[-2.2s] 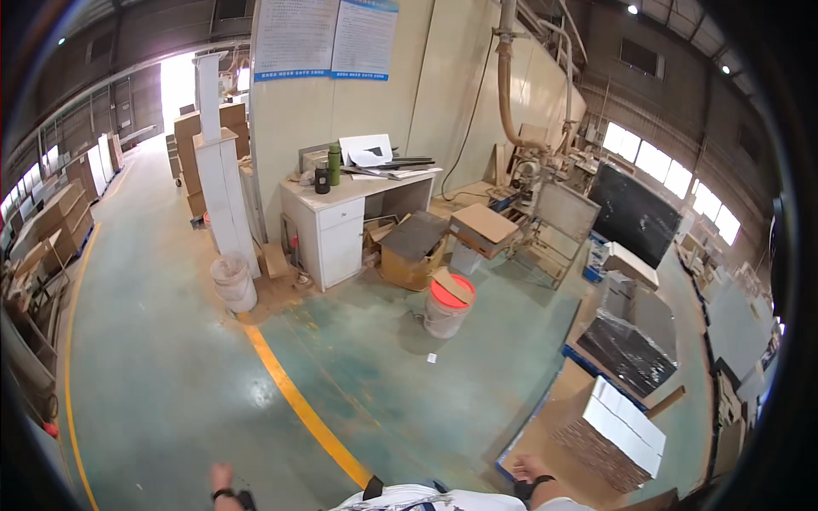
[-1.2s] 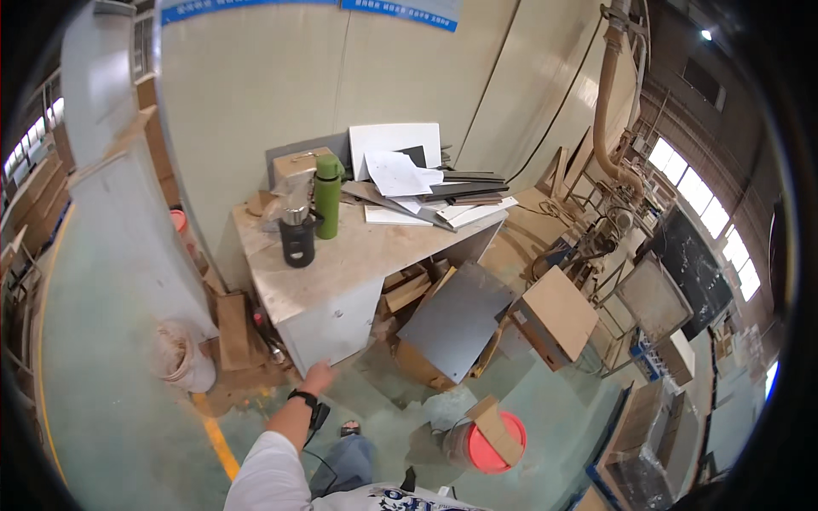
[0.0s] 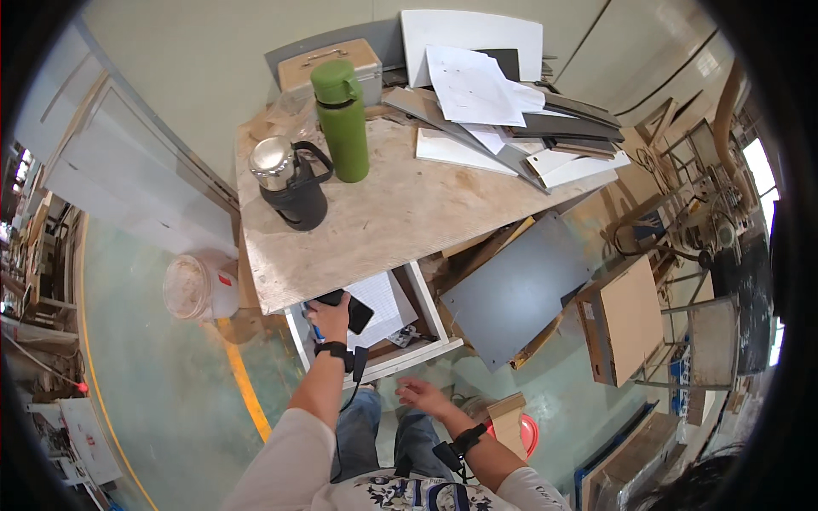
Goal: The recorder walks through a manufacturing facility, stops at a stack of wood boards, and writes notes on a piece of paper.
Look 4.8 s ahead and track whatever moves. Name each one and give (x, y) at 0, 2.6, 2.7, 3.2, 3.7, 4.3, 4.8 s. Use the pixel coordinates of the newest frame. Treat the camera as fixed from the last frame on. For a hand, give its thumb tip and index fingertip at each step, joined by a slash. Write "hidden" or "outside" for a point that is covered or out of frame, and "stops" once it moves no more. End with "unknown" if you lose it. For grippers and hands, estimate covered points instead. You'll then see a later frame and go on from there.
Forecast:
left hand: (348, 297)/(311, 298) outside outside outside outside outside outside
right hand: (400, 391)/(398, 383) outside outside outside unknown

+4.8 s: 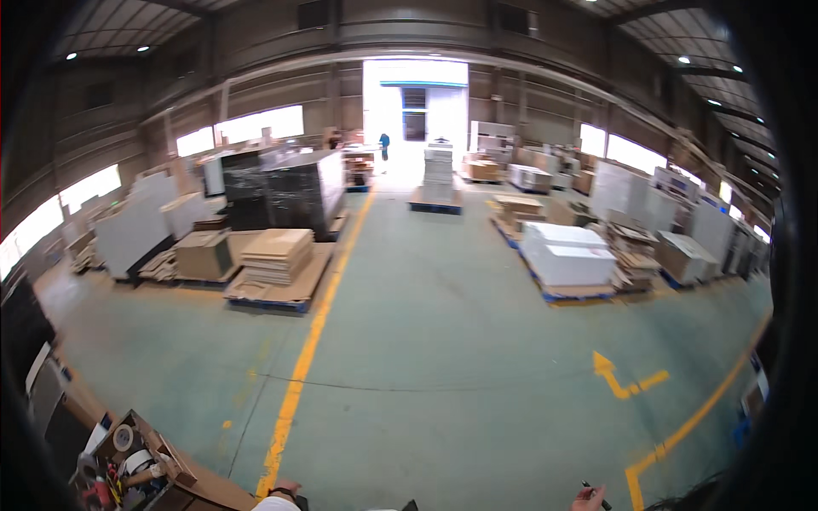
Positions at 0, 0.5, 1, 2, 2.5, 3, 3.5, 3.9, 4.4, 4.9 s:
black and clear pen: (597, 497) hidden hidden hidden (496, 237) (499, 222) (501, 210) (499, 206) (514, 209) (518, 199)
left hand: (300, 486)/(292, 488) (329, 404)/(323, 411) (403, 335)/(396, 339) (421, 246)/(418, 248) (392, 248)/(389, 251) (437, 210)/(435, 212) (425, 211)/(422, 214) (446, 201)/(444, 203) (465, 193)/(464, 194) (461, 191)/(459, 193)
right hand: (603, 488)/(595, 488) (548, 432)/(540, 431) (543, 360)/(541, 364) (518, 284)/(519, 287) (494, 235)/(492, 237) (507, 237)/(504, 237) (499, 209)/(497, 209) (499, 206)/(496, 204) (515, 209)/(514, 208) (517, 198)/(516, 199)

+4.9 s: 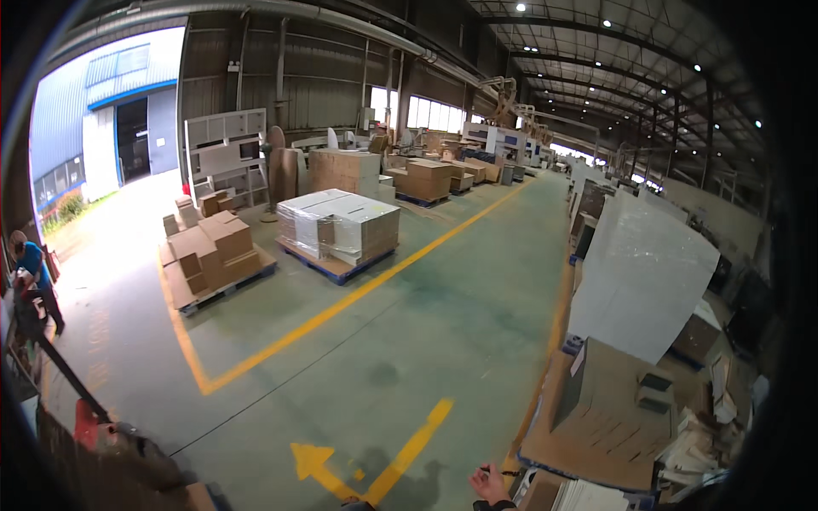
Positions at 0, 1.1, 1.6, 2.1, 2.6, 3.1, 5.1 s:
black and clear pen: (500, 471) hidden hidden (494, 243) (484, 221) (476, 205) (422, 169)
white printed paper form: hidden (357, 153) (357, 153) (357, 153) (357, 153) (357, 153) (389, 155)
left hand: outside (345, 312)/(339, 314) (435, 244)/(432, 246) (380, 272)/(376, 274) (429, 211)/(426, 212) (392, 227)/(390, 229) (391, 163)/(389, 162)
right hand: (491, 470)/(486, 472) (518, 339)/(516, 339) (522, 288)/(519, 291) (489, 244)/(487, 246) (498, 236)/(499, 240) (475, 205)/(473, 205) (421, 168)/(420, 171)

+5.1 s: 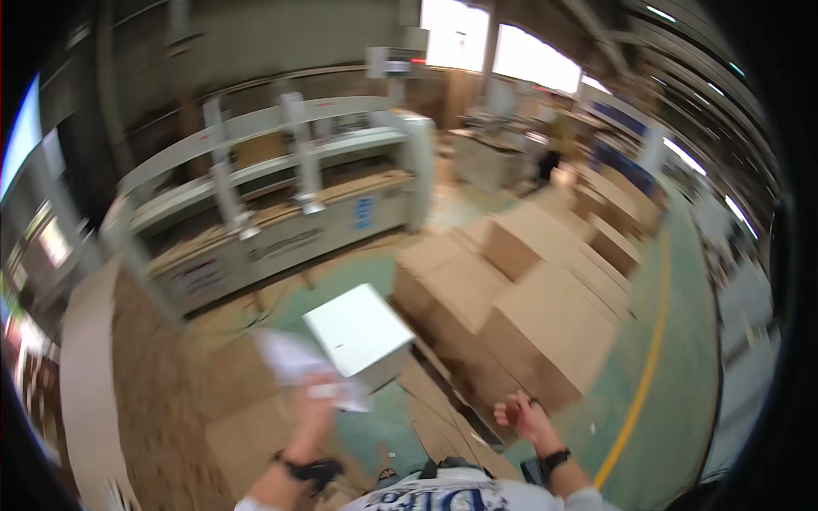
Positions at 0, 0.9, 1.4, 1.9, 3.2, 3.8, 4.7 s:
black and clear pen: (524, 402) (495, 368) (570, 387) (603, 330) (547, 338) (542, 342) (573, 347)
white printed paper form: (311, 370) (437, 385) (518, 378) (568, 328) (554, 311) (552, 322) (555, 309)
left hand: (331, 393)/(322, 380) (410, 427)/(406, 410) (450, 370)/(464, 377) (530, 357)/(526, 337) (540, 321)/(530, 310) (529, 313)/(522, 306) (552, 315)/(559, 307)
right hand: (524, 393)/(513, 400) (477, 365)/(472, 356) (557, 376)/(557, 368) (592, 321)/(603, 320) (544, 333)/(553, 330) (538, 339)/(548, 329) (558, 337)/(559, 336)

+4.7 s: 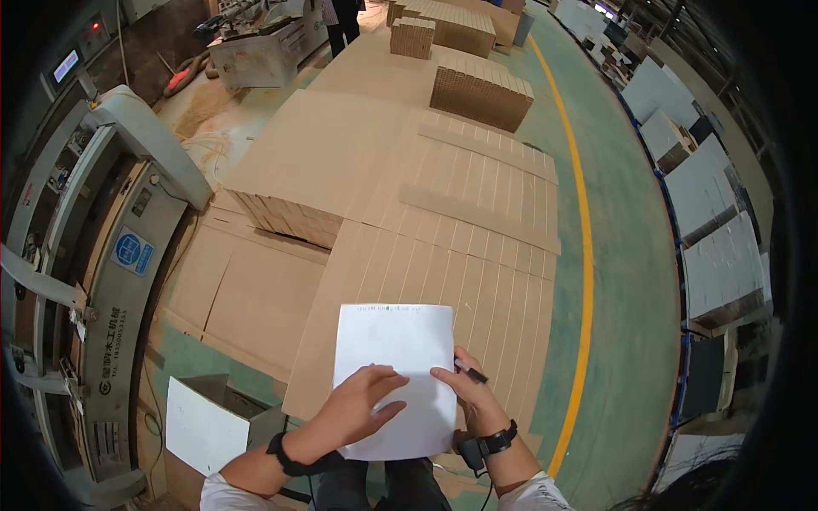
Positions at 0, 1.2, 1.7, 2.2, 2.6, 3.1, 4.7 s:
black and clear pen: (470, 372) (401, 339) (415, 346) (408, 342) (402, 343) stops
white printed paper form: (395, 379) (393, 361) (389, 354) stops
left hand: (392, 410)/(400, 380) (385, 393)/(383, 375) (390, 387)/(382, 381) (384, 379)/(382, 379) (381, 380)/(385, 367) (382, 391)/(373, 394) (381, 386)/(381, 377)
right hand: (433, 369)/(436, 352) (371, 338)/(375, 335) (379, 338)/(391, 340) (376, 336)/(388, 337) (372, 340)/(379, 337) (368, 343)/(378, 339) (367, 346)/(373, 341)

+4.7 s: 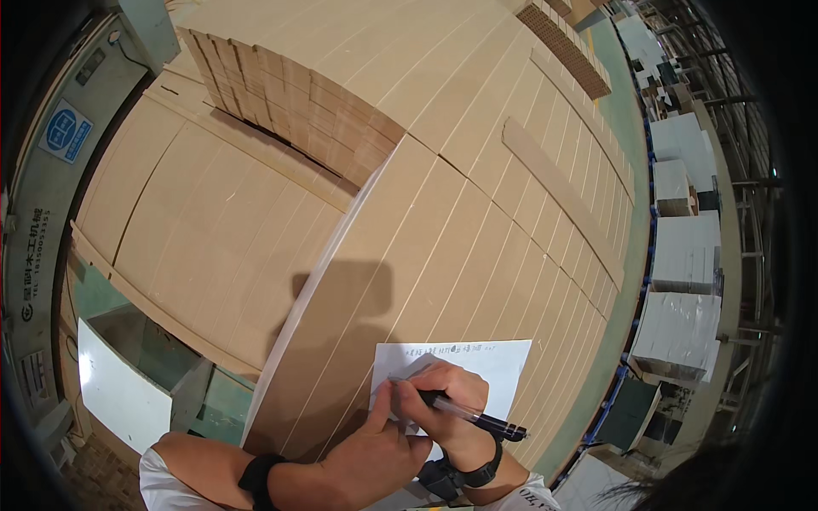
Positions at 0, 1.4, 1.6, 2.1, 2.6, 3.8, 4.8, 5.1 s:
black and clear pen: (463, 411) (463, 411) (462, 411) (465, 412) (466, 410) (484, 391) (478, 412) (477, 410)
left hand: (406, 446)/(406, 430) (406, 444)/(408, 427) (407, 443)/(410, 424) (402, 446)/(402, 434) (401, 446)/(401, 435) (420, 456)/(405, 447) (415, 452)/(404, 439) (416, 446)/(409, 434)
right hand: (397, 386)/(414, 386) (401, 382)/(419, 385) (400, 382)/(418, 385) (403, 385)/(421, 387) (403, 381)/(418, 384) (428, 377)/(445, 372) (416, 384)/(436, 387) (417, 381)/(435, 385)

